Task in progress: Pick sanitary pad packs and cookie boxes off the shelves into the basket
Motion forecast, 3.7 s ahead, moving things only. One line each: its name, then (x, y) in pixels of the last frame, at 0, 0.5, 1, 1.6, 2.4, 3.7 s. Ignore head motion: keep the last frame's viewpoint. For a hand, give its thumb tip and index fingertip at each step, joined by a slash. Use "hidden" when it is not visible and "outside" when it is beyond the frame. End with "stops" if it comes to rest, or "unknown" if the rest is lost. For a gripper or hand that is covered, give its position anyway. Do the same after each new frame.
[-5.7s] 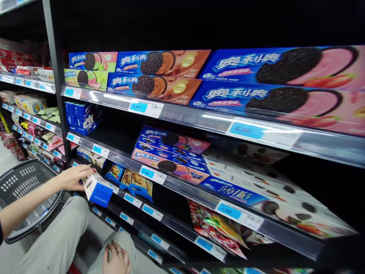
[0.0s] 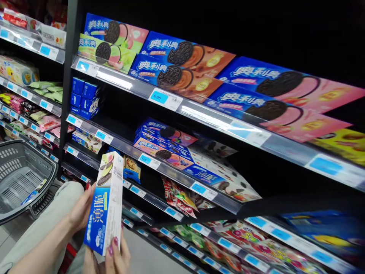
blue and white Oreo Thins box: (107, 202) (97, 208) (107, 219) (117, 202) (109, 215) (117, 194)
left hand: (94, 183)/(111, 182) (97, 187)/(105, 202) unknown
right hand: (97, 233)/(96, 244) (105, 242)/(116, 231) (140, 217)/(133, 200) (144, 212)/(140, 201) (94, 217)/(136, 216) (151, 203)/(141, 200)

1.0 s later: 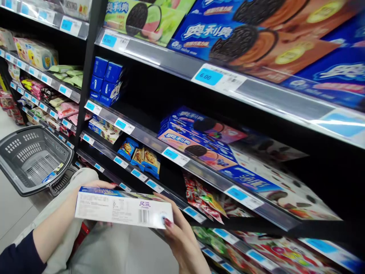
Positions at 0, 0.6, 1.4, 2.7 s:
blue and white Oreo Thins box: (124, 209) (134, 194) (127, 206) (136, 186)
right hand: (163, 213)/(153, 194) (166, 208)/(160, 196) (114, 206)/(163, 213) (175, 200)/(162, 195)

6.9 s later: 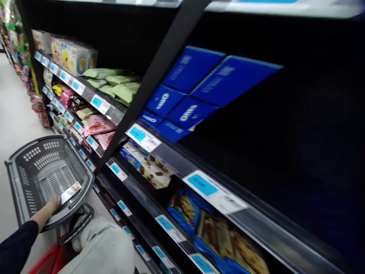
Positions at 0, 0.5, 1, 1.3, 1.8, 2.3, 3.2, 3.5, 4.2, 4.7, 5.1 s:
blue and white Oreo Thins box: (147, 161) (148, 183) (150, 234) outside outside hidden outside hidden hidden outside outside

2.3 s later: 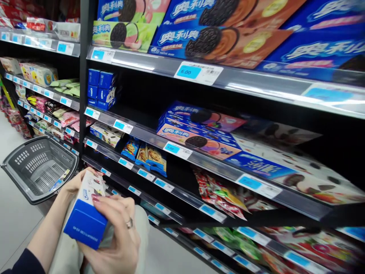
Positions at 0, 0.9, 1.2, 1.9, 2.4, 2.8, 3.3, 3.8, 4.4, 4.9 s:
blue and white Oreo Thins box: (89, 208) (101, 194) (98, 193) (93, 196) (118, 183) (115, 187) (115, 202) (112, 184) (110, 184) (108, 183)
left hand: (93, 182)/(94, 175) (84, 171)/(91, 170) unknown
right hand: (81, 216)/(91, 202) (96, 206)/(117, 179) (89, 197)/(108, 186) (81, 200)/(103, 200) (141, 186)/(146, 177) (141, 207)/(147, 189) (140, 214)/(147, 195) (139, 193)/(136, 185) (137, 189)/(133, 187) (134, 182)/(130, 196)

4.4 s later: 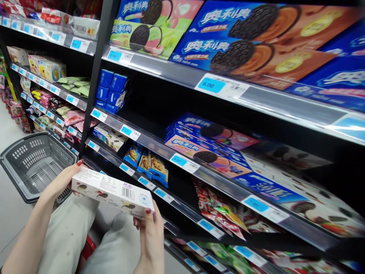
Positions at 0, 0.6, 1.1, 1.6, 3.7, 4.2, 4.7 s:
blue and white Oreo Thins box: (113, 192) (111, 190) (106, 191) (101, 192) (48, 175) (61, 176) (59, 176)
left hand: (87, 164)/(90, 172) (93, 169)/(87, 176) unknown
right hand: (142, 201)/(136, 196) (138, 192)/(131, 205) unknown

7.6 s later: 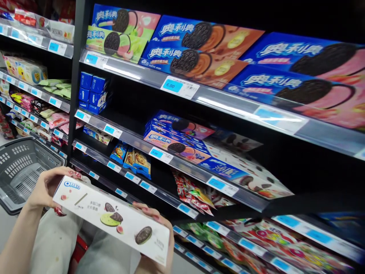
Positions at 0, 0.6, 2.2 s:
blue and white Oreo Thins box: (112, 218) (111, 203) (92, 184)
left hand: (63, 208)/(71, 176) (72, 195)/(75, 171) (78, 195)/(71, 166)
right hand: (147, 238)/(146, 218) (145, 233)/(146, 206) (121, 189)/(115, 184)

